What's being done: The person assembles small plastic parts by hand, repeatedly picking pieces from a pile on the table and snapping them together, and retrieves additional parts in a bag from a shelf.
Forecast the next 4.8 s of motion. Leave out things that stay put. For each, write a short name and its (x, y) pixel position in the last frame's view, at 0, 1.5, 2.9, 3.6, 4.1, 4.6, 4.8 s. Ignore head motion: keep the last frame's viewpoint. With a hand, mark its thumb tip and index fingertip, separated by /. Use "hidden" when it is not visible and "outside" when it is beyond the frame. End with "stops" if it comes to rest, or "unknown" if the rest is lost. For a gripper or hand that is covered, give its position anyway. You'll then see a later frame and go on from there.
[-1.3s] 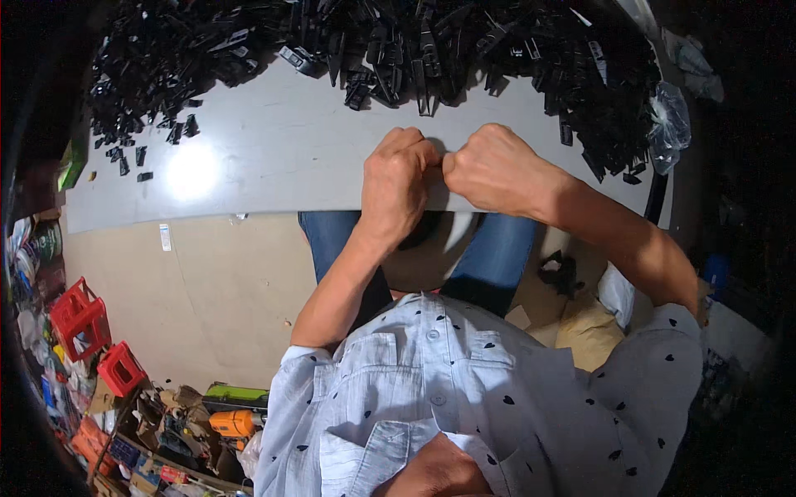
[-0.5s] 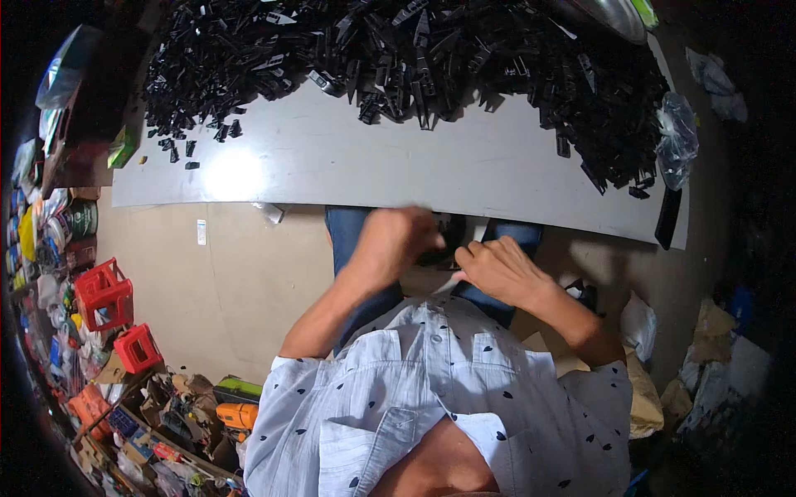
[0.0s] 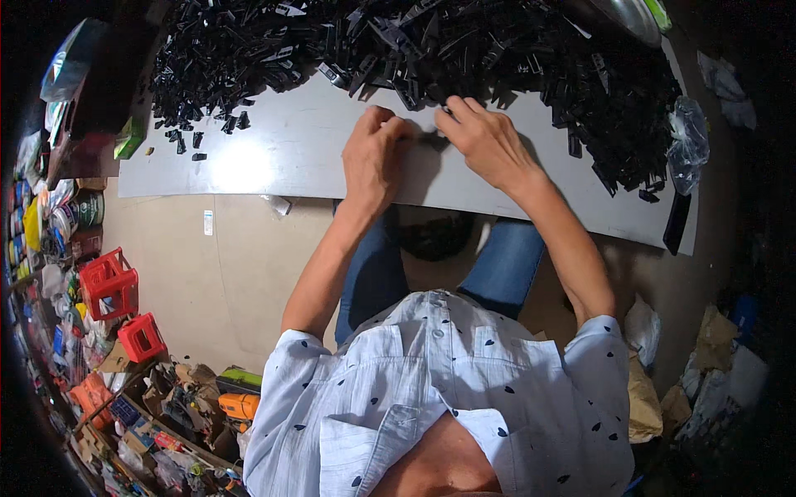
long black plastic housing: hidden (559, 167) (488, 187) (504, 250) hidden hidden hidden
small black plastic insert: (417, 134) (497, 175) (482, 184) hidden hidden hidden hidden
long black plastic housing: hidden (424, 137) (424, 137) (424, 137) (425, 137) (478, 136) (476, 163)
left hand: (400, 141)/(407, 129) (493, 190)/(506, 173) (476, 190)/(482, 180) (499, 267)/(489, 245) (426, 163)/(415, 154) (431, 175)/(432, 166) (429, 177)/(434, 166)
right hand: (457, 126)/(452, 119) (564, 160)/(550, 154) (509, 202)/(514, 200) (516, 253)/(527, 253) (432, 134)/(447, 131) (475, 126)/(470, 129) (468, 165)/(473, 156)

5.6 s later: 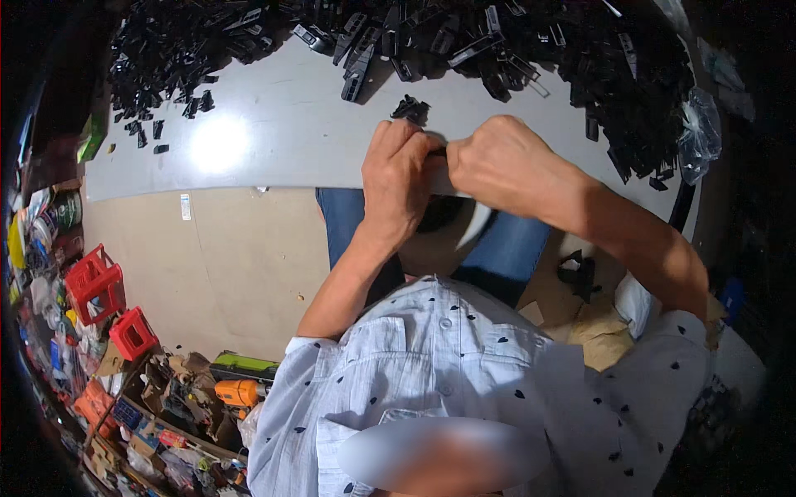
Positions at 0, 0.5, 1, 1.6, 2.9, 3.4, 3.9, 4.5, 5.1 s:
long black plastic housing: (446, 150) (457, 152) (467, 153) hidden hidden hidden hidden hidden hidden
long black plastic housing: hidden hidden hidden hidden (517, 136) (476, 146) (461, 147) hidden hidden
small black plastic insert: hidden hidden hidden (419, 112) (443, 142) (447, 144) (446, 147) hidden hidden
left hand: (432, 158)/(435, 144) (426, 156)/(431, 145) (431, 160)/(429, 150) (456, 238)/(445, 217) (442, 153)/(438, 142) (443, 153)/(440, 138) (446, 155)/(444, 143) (443, 158)/(445, 138) (432, 149)/(440, 141)
right hand: (473, 168)/(481, 170) (467, 161)/(475, 162) (482, 161)/(491, 147) (473, 244)/(483, 239) (512, 122)/(521, 118) (481, 156)/(493, 139) (485, 152)/(485, 144) (476, 165)/(486, 164) (476, 154)/(475, 148)

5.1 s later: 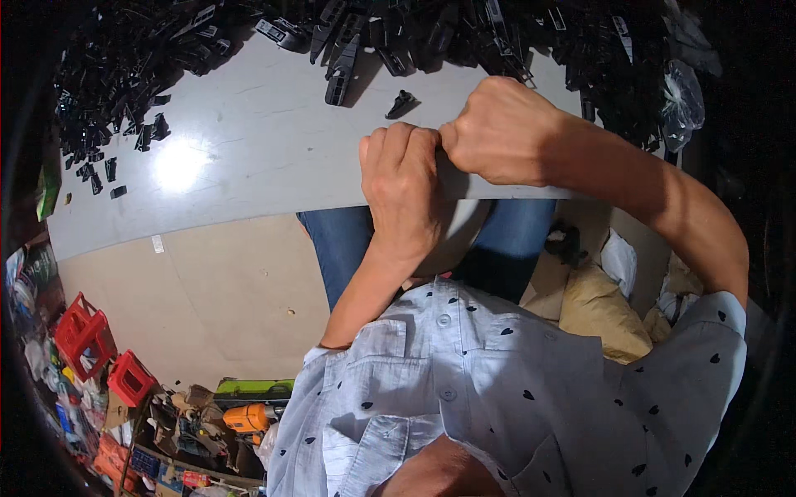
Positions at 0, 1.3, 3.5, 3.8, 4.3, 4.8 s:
long black plastic housing: hidden hidden hidden (509, 70) (523, 85) (528, 141)
small black plastic insert: (400, 104) (400, 104) (445, 133) (466, 141) (468, 150) (468, 150)
left hand: (427, 149)/(437, 139) (432, 153)/(439, 144) (439, 139)/(450, 115) (456, 152)/(463, 131) (455, 155)/(456, 138) (444, 162)/(450, 132)
right hand: (475, 148)/(474, 142) (480, 160)/(486, 150) (509, 69)/(508, 66) (501, 82)/(523, 66) (524, 97)/(541, 87) (521, 148)/(535, 130)

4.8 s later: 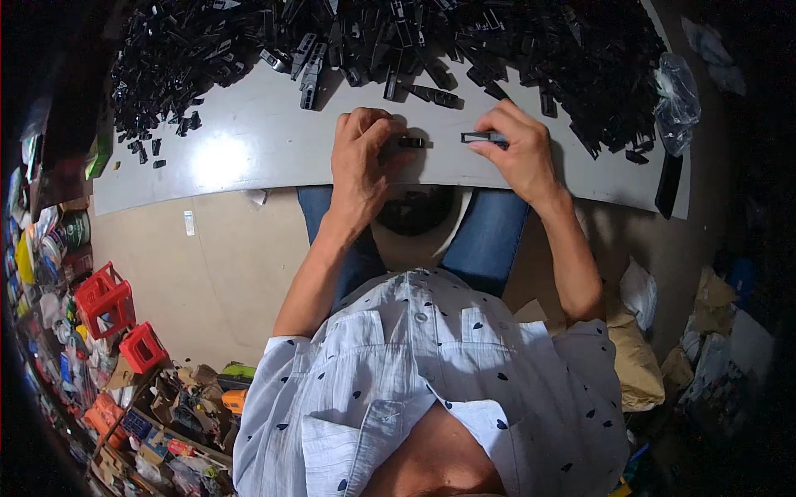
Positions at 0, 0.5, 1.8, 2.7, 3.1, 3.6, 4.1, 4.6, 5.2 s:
long black plastic housing: (484, 137) (467, 131) (441, 151) (449, 153) (452, 155) (440, 199) hidden hidden hidden
small black plastic insert: (412, 142) (415, 143) (418, 150) (415, 156) (414, 159) hidden hidden hidden hidden
handful of small black plastic parts: hidden hidden hidden hidden hidden hidden hidden (195, 87) (275, 93)
left hand: (404, 156)/(403, 129) (410, 152)/(413, 130) (413, 157)/(412, 141) (411, 161)/(408, 155) (409, 170)/(395, 163) (434, 218)/(412, 193) (240, 134)/(217, 113) (223, 90)/(194, 69) (313, 128)/(293, 90)
right hand: (479, 144)/(487, 126) (460, 139)/(477, 127) (448, 154)/(452, 139) (448, 169)/(449, 162) (463, 165)/(482, 150) (453, 207)/(469, 194) (437, 234)/(445, 215) (306, 117)/(293, 92) (398, 133)/(383, 121)

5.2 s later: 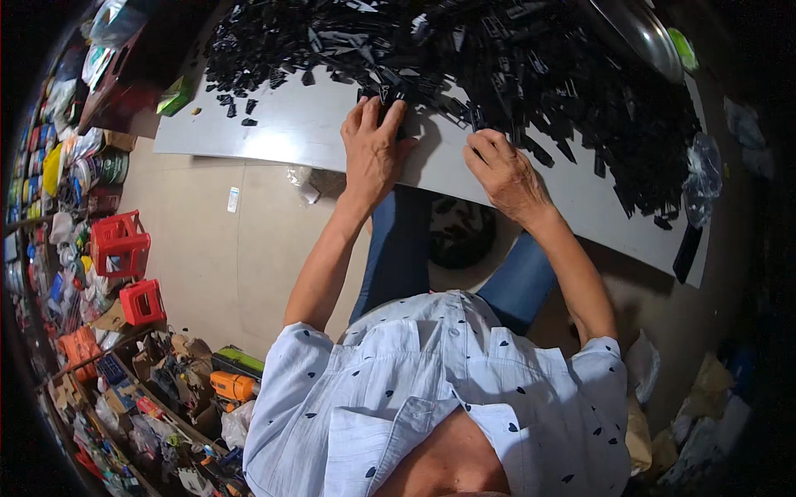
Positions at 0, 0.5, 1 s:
handful of small black plastic parts: (383, 99) (440, 125) (430, 130)
left hand: (408, 140)/(403, 101) (462, 150)/(460, 119) (426, 164)/(419, 150)
right hand: (481, 164)/(472, 150) (534, 177)/(526, 162) (484, 154)/(481, 148)

